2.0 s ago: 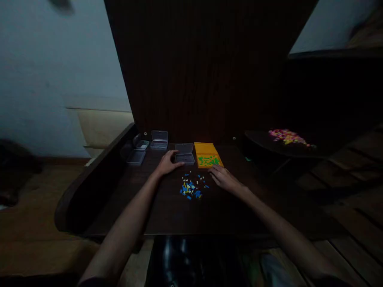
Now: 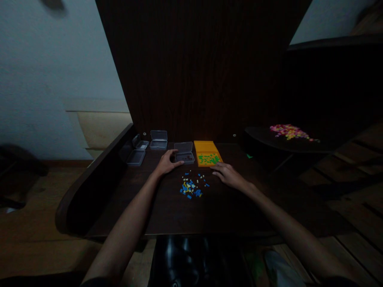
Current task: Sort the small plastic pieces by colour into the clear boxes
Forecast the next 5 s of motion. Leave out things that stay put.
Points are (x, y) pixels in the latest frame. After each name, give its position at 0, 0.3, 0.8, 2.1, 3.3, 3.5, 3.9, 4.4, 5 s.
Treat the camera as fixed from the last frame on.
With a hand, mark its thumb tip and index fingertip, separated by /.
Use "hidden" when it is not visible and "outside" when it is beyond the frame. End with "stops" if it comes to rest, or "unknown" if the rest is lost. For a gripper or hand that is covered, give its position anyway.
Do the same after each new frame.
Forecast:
bunch of small brown plastic pieces: hidden hidden hidden (204, 170) (206, 170) (209, 168) (211, 174) stops
right hand: (213, 173)/(209, 169) (210, 172)/(205, 170) (208, 173)/(204, 173) (207, 172)/(203, 173) (212, 172)/(204, 173) (212, 168)/(207, 170) (214, 176)/(209, 177) (214, 175)/(206, 170) (219, 177)/(208, 178)

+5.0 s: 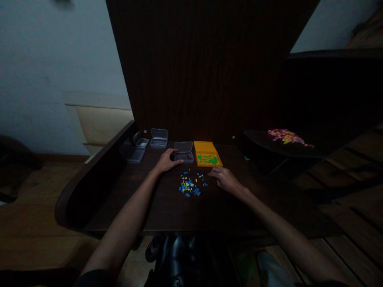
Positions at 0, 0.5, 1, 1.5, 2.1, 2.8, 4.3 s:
bunch of small brown plastic pieces: (208, 174) (204, 168) (184, 157) hidden hidden hidden hidden
right hand: (217, 177)/(207, 177) (209, 170)/(203, 172) (186, 157)/(182, 158) (188, 156)/(180, 154) (203, 171)/(196, 172) (198, 177)/(192, 175) (199, 178)/(194, 176)

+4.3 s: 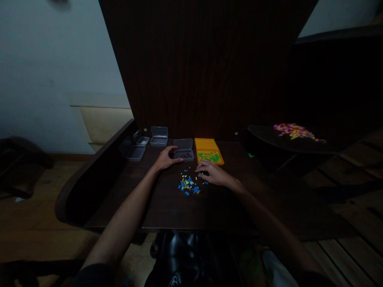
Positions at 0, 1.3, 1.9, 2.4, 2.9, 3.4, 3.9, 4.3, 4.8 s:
small brown plastic piece: (196, 171) (185, 153) (178, 154) hidden hidden hidden hidden hidden hidden
small brown plastic piece: hidden hidden hidden hidden hidden (190, 170) (187, 152) (184, 152) hidden
right hand: (199, 176)/(194, 174) (186, 155)/(185, 155) (179, 155)/(176, 155) (182, 155)/(179, 153) (189, 167)/(186, 166) (192, 171)/(190, 171) (189, 154)/(185, 152) (187, 154)/(183, 152) (186, 155)/(178, 153)

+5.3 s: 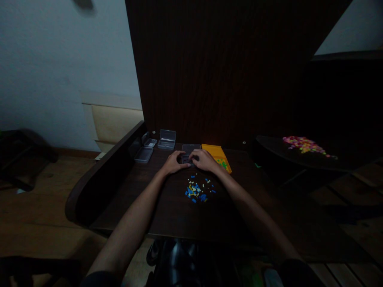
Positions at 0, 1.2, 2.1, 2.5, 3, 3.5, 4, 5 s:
right hand: (193, 160)/(188, 160) (199, 179)/(196, 178) (204, 181)/(204, 181) (202, 179)/(200, 178) (204, 178)/(202, 178) (203, 178)/(202, 177) (206, 176)/(202, 177) (200, 179)/(196, 177)

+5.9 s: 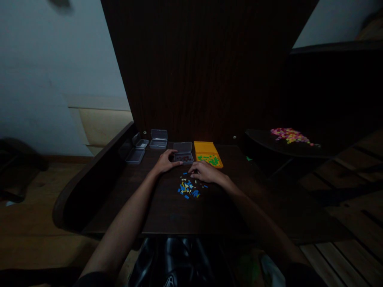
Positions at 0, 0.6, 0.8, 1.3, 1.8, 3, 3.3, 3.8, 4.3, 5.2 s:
bunch of small brown plastic pieces: (190, 174) (190, 174) (190, 174) (190, 173) (191, 173) (188, 157) (189, 157) (188, 157) hidden hidden
right hand: (192, 176)/(188, 175) (192, 176)/(191, 174) (192, 177)/(189, 174) (193, 176)/(191, 175) (193, 175)/(192, 173) (191, 160)/(188, 159) (193, 159)/(190, 161) (189, 160)/(188, 160) (197, 164)/(196, 164) (209, 184)/(207, 185)

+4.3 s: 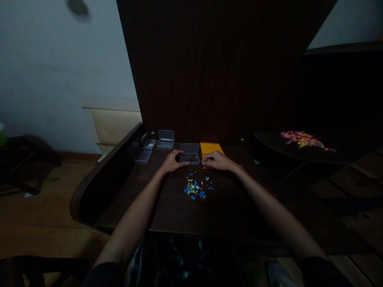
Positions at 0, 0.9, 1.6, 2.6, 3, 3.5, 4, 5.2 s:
small brown plastic piece: hidden (213, 183) (211, 175) (194, 158) (191, 160) (191, 160) (191, 159) hidden
right hand: (203, 165)/(202, 165) (215, 185)/(213, 186) (210, 177)/(210, 177) (196, 159)/(193, 160) (192, 161)/(190, 161) (194, 161)/(190, 162) (193, 161)/(189, 161) (188, 165)/(187, 160)

